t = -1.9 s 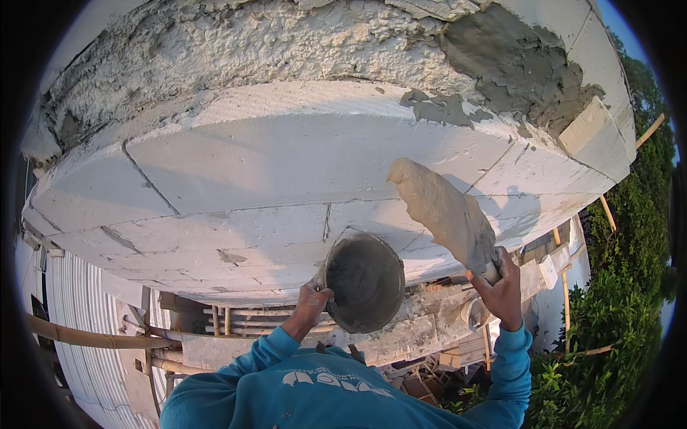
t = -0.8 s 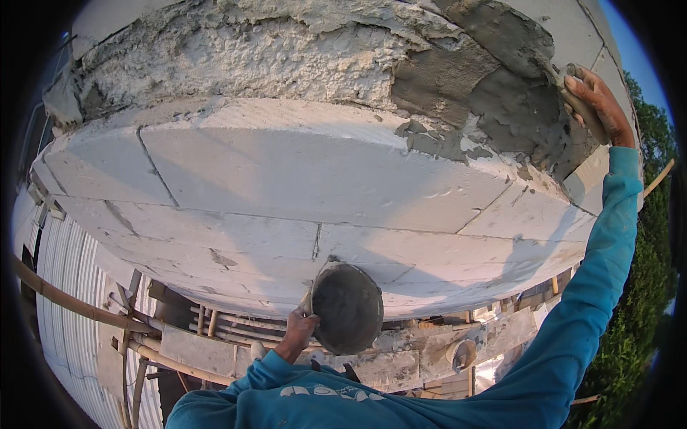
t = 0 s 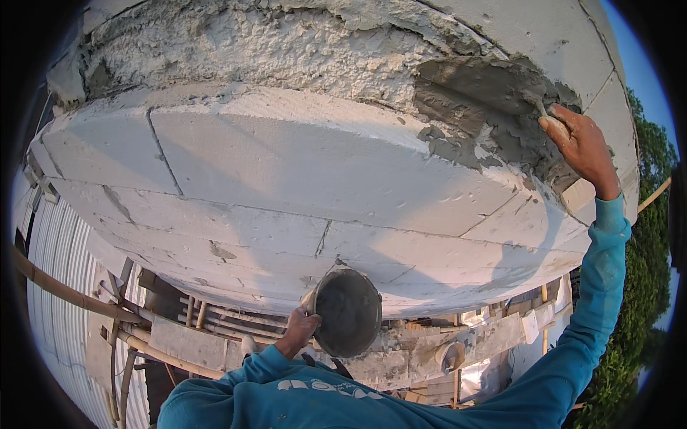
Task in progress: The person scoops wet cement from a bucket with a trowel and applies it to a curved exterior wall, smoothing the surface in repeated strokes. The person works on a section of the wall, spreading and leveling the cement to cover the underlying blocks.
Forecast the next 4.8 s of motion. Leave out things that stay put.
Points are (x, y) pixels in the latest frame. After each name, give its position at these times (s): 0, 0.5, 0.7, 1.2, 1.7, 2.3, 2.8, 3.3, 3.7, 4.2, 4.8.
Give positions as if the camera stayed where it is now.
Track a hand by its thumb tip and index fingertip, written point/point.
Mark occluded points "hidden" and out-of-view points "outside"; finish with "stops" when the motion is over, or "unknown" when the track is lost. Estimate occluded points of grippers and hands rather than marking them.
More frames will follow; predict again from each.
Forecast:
cement bucket: (346, 312) (345, 312) (344, 313) (340, 315) (337, 316) (325, 320) (307, 312) (304, 308) (312, 316) (312, 309) (319, 311)
trowel with wooden handle: (513, 94) (542, 101) (515, 113) (567, 80) (517, 130) (519, 180) (409, 306) (361, 337) (309, 345) (302, 328) (420, 254)
left hand: (320, 318)/(320, 313) (319, 316)/(319, 312) (317, 320)/(318, 311) (314, 322)/(313, 316) (308, 322)/(309, 314) (296, 325)/(298, 319) (281, 320)/(284, 311) (276, 316)/(278, 309) (285, 319)/(286, 317) (279, 312)/(285, 303) (292, 314)/(294, 304)
right hand: (544, 126)/(555, 110) (574, 147)/(587, 136) (549, 152)/(561, 138) (595, 117)/(597, 122) (553, 164)/(567, 148) (578, 221)/(593, 197) (432, 333)/(443, 317) (390, 348)/(391, 334) (327, 365)/(333, 356) (308, 360)/(321, 355) (432, 319)/(457, 294)

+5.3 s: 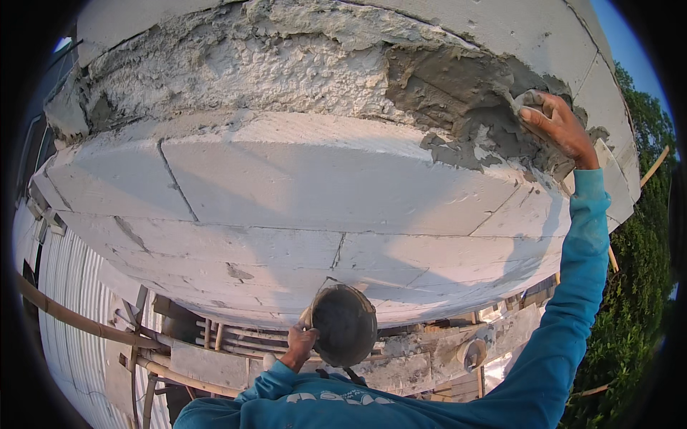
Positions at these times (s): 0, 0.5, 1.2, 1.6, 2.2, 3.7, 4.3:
cement bucket: (342, 325) (341, 325) (330, 339) (321, 340) (311, 344) (344, 372) (341, 371)
trowel with wooden handle: (492, 86) (527, 65) (483, 191) (506, 299) (370, 374) (330, 383) (332, 372)
left hand: (316, 329)/(315, 326) (315, 333)/(315, 326) (303, 337)/(306, 332) (295, 336)/(296, 332) (292, 337)/(294, 331) (330, 366)/(331, 365) (325, 364)/(325, 362)
right hand: (525, 109)/(525, 108) (568, 85)/(561, 85) (510, 230)/(496, 230) (509, 336)/(502, 335) (347, 399)/(363, 399) (334, 393)/(334, 396) (331, 376)/(327, 377)

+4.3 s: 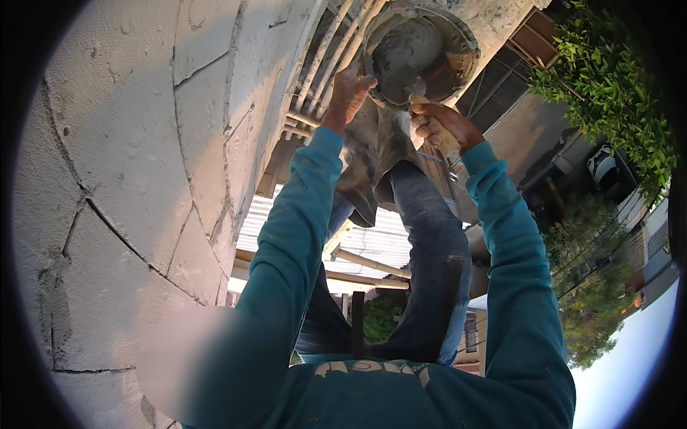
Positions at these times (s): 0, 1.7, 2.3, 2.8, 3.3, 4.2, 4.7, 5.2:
cement bucket: (419, 56) (431, 52) (422, 55) (442, 64) (428, 65) (439, 61) (438, 62) (435, 57)
trowel with wooden handle: (406, 88) (440, 81) (420, 75) (471, 75) (436, 96) (428, 90) (430, 68) (439, 59)
left hand: (375, 80)/(372, 73) (412, 31)/(394, 14) (393, 39)/(380, 36) (432, 62)/(419, 37) (407, 53)/(397, 35) (426, 43)/(409, 19) (419, 47)/(401, 24) (412, 39)/(395, 32)
right hand: (417, 104)/(413, 109) (472, 124)/(464, 103) (446, 116)/(443, 99) (486, 112)/(488, 97) (446, 131)/(448, 128) (432, 135)/(438, 120) (434, 120)/(443, 99) (444, 105)/(450, 85)

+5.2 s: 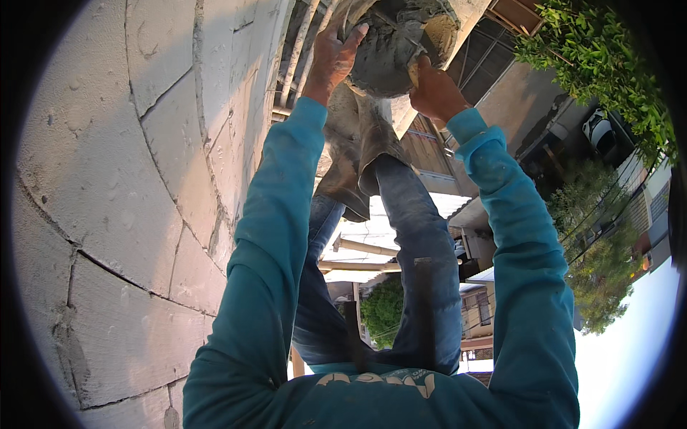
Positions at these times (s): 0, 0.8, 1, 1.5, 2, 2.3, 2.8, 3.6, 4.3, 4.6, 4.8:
cement bucket: (399, 43) (397, 47) (404, 51) (392, 48) (399, 43) (396, 45) (409, 41) outside hidden hidden hidden
trowel with wooden handle: (406, 43) (439, 41) (435, 67) (413, 64) (427, 62) (398, 86) (416, 95) (420, 319) outside hidden outside
left hand: (371, 28)/(355, 23) (379, 43)/(362, 27) (389, 50)/(368, 28) (370, 41)/(353, 31) (378, 34)/(353, 17) (374, 38)/(354, 32) (396, 37)/(372, 14) outside unknown
right hand: (417, 90)/(422, 68) (474, 103)/(475, 87) (442, 108)/(450, 98) (415, 122)/(420, 110) (451, 126)/(456, 106) (423, 138)/(426, 117) (438, 145)/(441, 122) (442, 360)/(447, 342) outside outside outside

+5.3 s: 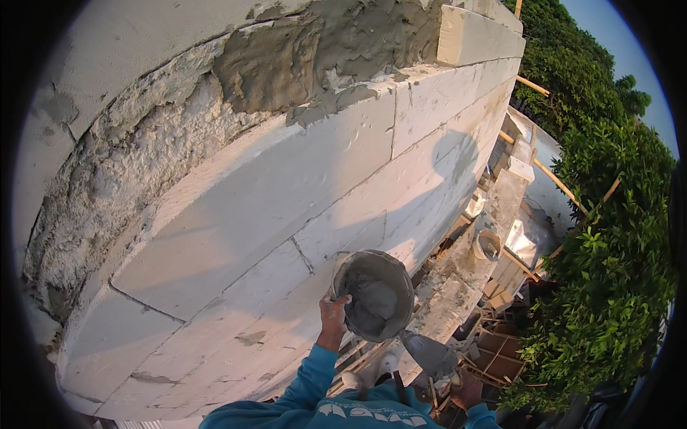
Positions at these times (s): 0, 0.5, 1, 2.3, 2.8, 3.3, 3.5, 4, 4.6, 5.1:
cement bucket: (371, 295) (366, 309) (361, 322) (345, 326) (324, 342) (306, 350) (308, 350) (311, 352) (312, 352) (322, 342)
trowel with wooden handle: (434, 358) (424, 333) (391, 354) (372, 315) (361, 119) (301, 59) (311, 76) (284, 59) (198, 71) (357, 331)
left hand: (349, 297)/(341, 284) (344, 309)/(340, 294) (346, 324)/(340, 300) (327, 323)/(323, 308) (300, 345)/(293, 329) (288, 355)/(282, 340) (290, 356)/(283, 340) (294, 358)/(288, 344) (291, 358)/(286, 344) (302, 347)/(299, 336)
right hand: (447, 386)/(458, 371) (459, 350)/(469, 332) (417, 371)/(425, 355) (378, 364)/(383, 353) (319, 195)/(333, 176) (232, 86)/(282, 78) (252, 108)/(289, 100) (221, 104)/(284, 92) (176, 169)/(229, 112) (386, 369)/(393, 341)

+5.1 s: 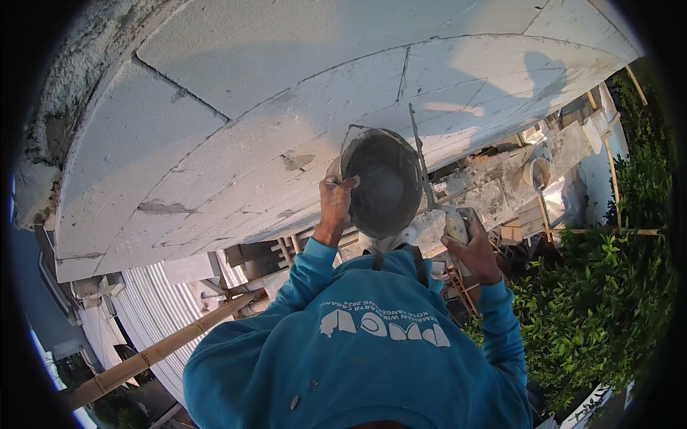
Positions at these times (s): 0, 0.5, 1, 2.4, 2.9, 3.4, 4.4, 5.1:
cement bucket: (379, 182) (385, 170) (395, 175) (384, 177) (365, 186) (365, 183) stops
trowel with wooden handle: (427, 182) (446, 196) (393, 222) (569, 52) hidden hidden hidden hidden
left hand: (356, 183)/(354, 168) (371, 165)/(370, 152) (378, 174)/(374, 148) (355, 170)/(353, 157) (334, 191)/(326, 174) (335, 191)/(327, 173) (342, 191)/(335, 175) (337, 186)/(330, 173)
right hand: (445, 237)/(457, 209) (477, 227)/(484, 205) (420, 252)/(425, 232) (544, 100)/(531, 75) unknown

